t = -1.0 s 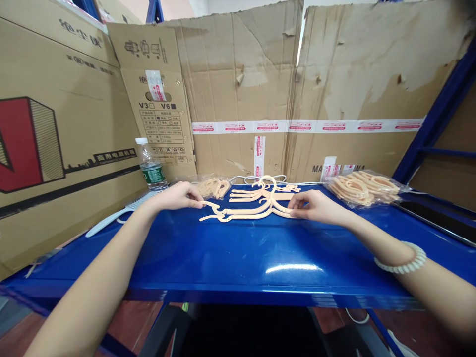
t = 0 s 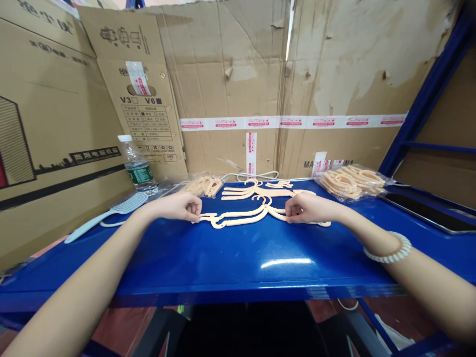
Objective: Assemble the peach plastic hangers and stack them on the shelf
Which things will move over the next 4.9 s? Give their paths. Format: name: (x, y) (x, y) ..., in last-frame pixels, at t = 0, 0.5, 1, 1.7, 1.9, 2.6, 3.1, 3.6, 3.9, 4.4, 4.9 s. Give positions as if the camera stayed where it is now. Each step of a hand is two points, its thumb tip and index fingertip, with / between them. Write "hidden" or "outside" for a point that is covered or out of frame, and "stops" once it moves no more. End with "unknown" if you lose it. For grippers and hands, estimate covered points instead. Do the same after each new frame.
left hand: (202, 222)/(196, 219) (210, 222)/(215, 210) (211, 218)/(215, 216) (203, 218)/(198, 217) (200, 219)/(195, 217) (207, 222)/(216, 211) (201, 219)/(207, 216) (203, 220)/(205, 217) (213, 228)/(221, 212) (225, 223)/(226, 217) (221, 219)/(222, 214)
right hand: (288, 221)/(291, 222) (286, 220)/(291, 220) (292, 213)/(291, 210) (305, 219)/(300, 214) (304, 217)/(302, 214) (310, 215)/(301, 210) (322, 217)/(312, 209) (321, 217)/(315, 211) (295, 209)/(292, 205) (290, 217)/(288, 213) (288, 218)/(286, 214)

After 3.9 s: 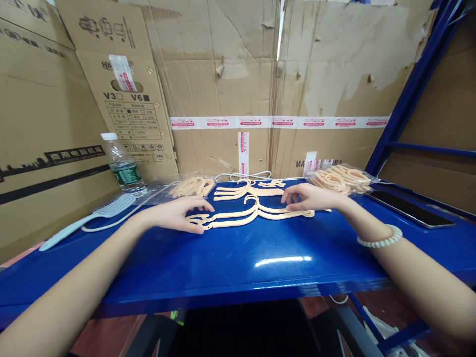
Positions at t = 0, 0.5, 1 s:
left hand: (204, 230)/(213, 214) (216, 224)/(218, 218) (213, 220)/(214, 215)
right hand: (287, 209)/(284, 205) (282, 217)/(280, 212) (280, 217)/(278, 214)

